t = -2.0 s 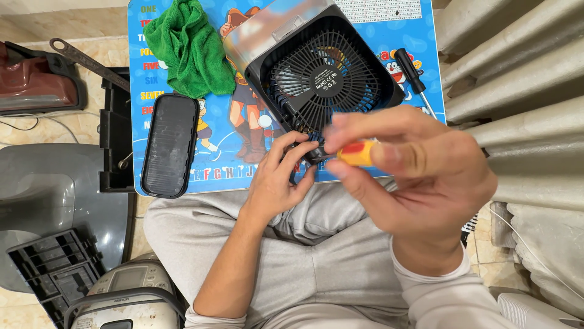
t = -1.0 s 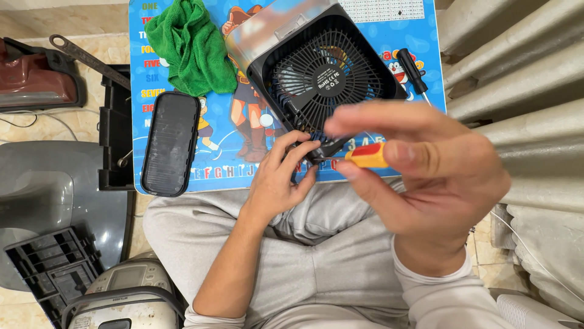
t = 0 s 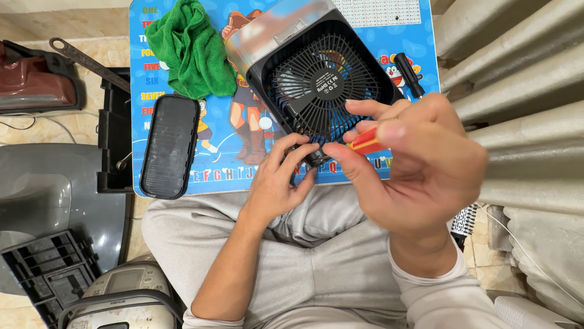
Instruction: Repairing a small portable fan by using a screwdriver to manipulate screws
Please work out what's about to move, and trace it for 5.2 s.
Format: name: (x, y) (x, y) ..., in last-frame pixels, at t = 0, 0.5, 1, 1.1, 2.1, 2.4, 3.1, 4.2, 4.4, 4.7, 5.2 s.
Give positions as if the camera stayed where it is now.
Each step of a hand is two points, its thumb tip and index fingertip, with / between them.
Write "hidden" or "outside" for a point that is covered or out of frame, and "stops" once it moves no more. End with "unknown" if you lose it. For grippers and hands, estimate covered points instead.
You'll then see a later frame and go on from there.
yellow and red screwdriver: (365, 143) (360, 152) (355, 154) (356, 156) (353, 159) (364, 154) (362, 154) (343, 156) hidden hidden hidden
left hand: (312, 168)/(315, 146) (312, 168)/(314, 145) (312, 167)/(315, 144) (312, 168)/(315, 144) (311, 169)/(315, 144) (313, 167)/(316, 144) (313, 167)/(315, 145) (313, 167)/(315, 144) (312, 166)/(314, 145) (313, 164)/(314, 148) (289, 173)/(292, 152)
right hand: (332, 144)/(384, 132) (330, 156)/(373, 140) (334, 160)/(368, 143) (332, 159)/(369, 144) (319, 168)/(366, 147) (330, 160)/(384, 139) (325, 165)/(377, 144) (324, 159)/(359, 149) (323, 160)/(342, 154) (314, 155)/(337, 148) (476, 155)/(460, 127)

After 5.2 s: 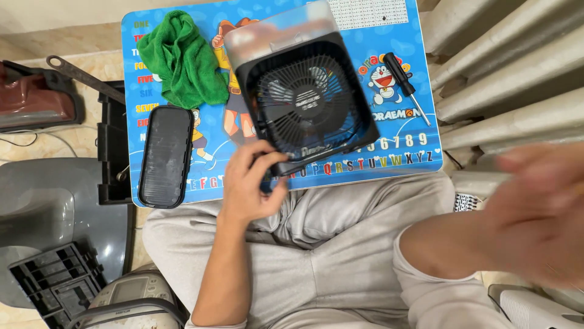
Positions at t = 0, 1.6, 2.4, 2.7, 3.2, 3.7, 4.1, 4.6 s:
black portable fan with translucent tank: (302, 87) (274, 97) stops
yellow and red screwdriver: hidden (383, 86) (380, 84) (398, 84) (579, 113) (554, 138) (536, 134) (521, 144)
left hand: (281, 178)/(283, 158) (350, 202)/(362, 191) (343, 195)/(349, 191) (318, 172)/(314, 167) (334, 166)/(332, 159) stops
right hand: (460, 154)/(443, 127) (377, 105)/(366, 107) (370, 105)/(370, 101) (377, 85)/(387, 97) outside/(509, 128) outside/(503, 161) (564, 139)/(478, 157) (549, 152)/(472, 160)

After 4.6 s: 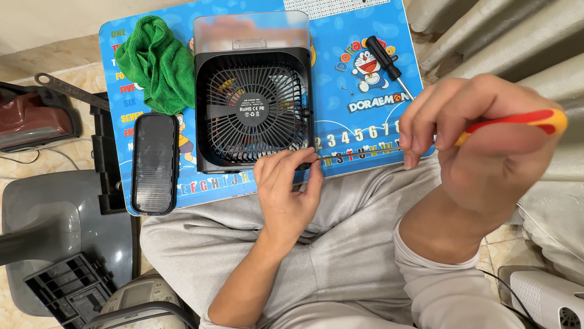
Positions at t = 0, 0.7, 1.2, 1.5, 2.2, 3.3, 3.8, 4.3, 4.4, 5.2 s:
yellow and red screwdriver: (488, 125) (457, 122) (361, 106) (351, 131) (330, 138) (359, 148) (355, 139) (366, 144) (362, 134) (362, 154)
right hand: (507, 134)/(446, 144) (446, 139)/(442, 105) (340, 127)/(386, 75) (332, 146)/(358, 116) (335, 139)/(338, 123) (332, 162)/(377, 141) (341, 155)/(385, 125) (337, 145)/(397, 131) (330, 139)/(375, 122) (332, 166)/(382, 143)

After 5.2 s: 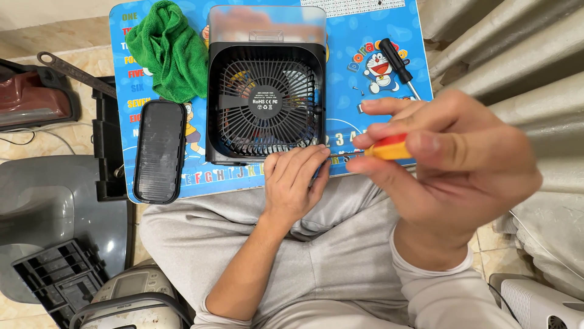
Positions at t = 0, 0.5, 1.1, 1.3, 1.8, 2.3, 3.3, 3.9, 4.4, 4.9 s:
yellow and red screwdriver: (388, 148) (381, 121) (393, 116) (387, 123) (382, 136) (387, 138) (368, 160) (365, 154) (375, 153) (377, 153)
right hand: (353, 160)/(411, 137) (362, 136)/(409, 101) (350, 128)/(428, 102) (355, 136)/(426, 106) (357, 144)/(412, 127) (348, 149)/(412, 128) (347, 169)/(389, 159) (351, 161)/(386, 144) (352, 162)/(400, 146) (344, 163)/(398, 146)

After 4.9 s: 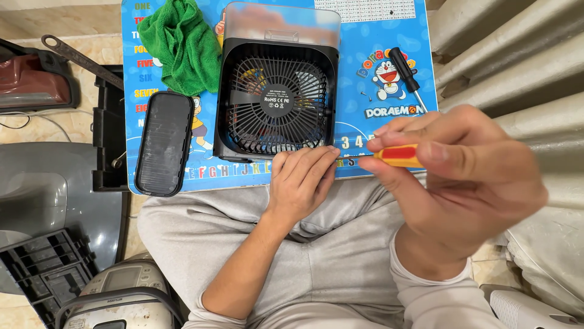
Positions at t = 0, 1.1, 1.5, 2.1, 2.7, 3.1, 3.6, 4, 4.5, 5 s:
yellow and red screwdriver: (396, 155) (400, 154) (378, 157) (389, 158) (399, 147) (400, 141) (399, 147) (402, 141) (392, 149) (391, 151)
right hand: (360, 164)/(421, 150) (378, 166)/(427, 151) (349, 164)/(400, 146) (369, 160)/(411, 158) (366, 154)/(419, 137) (370, 154)/(428, 129) (372, 159)/(417, 139) (369, 158)/(425, 131) (363, 155)/(406, 139) (358, 163)/(409, 142)

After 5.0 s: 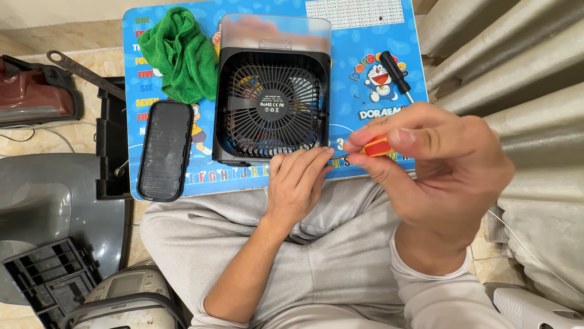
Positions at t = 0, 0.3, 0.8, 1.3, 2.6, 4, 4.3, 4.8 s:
black portable fan with translucent tank: (273, 90) (273, 90) (273, 89) (273, 90) (278, 90) (318, 120) stops
yellow and red screwdriver: (377, 147) (387, 143) (384, 146) (383, 148) (387, 83) (383, 77) (384, 105) (333, 149)
left hand: (330, 164)/(331, 150) (330, 163)/(331, 150) (330, 163)/(332, 150) (329, 163)/(330, 152) (282, 165)/(262, 160) (257, 153)/(262, 149) (292, 132)/(284, 116) (299, 134)/(293, 116)
right hand: (348, 161)/(391, 137) (367, 158)/(397, 136) (378, 149)/(398, 135) (356, 152)/(401, 138) (375, 95)/(376, 93) (379, 89)/(382, 84) (359, 91)/(354, 92) (312, 125)/(301, 128)

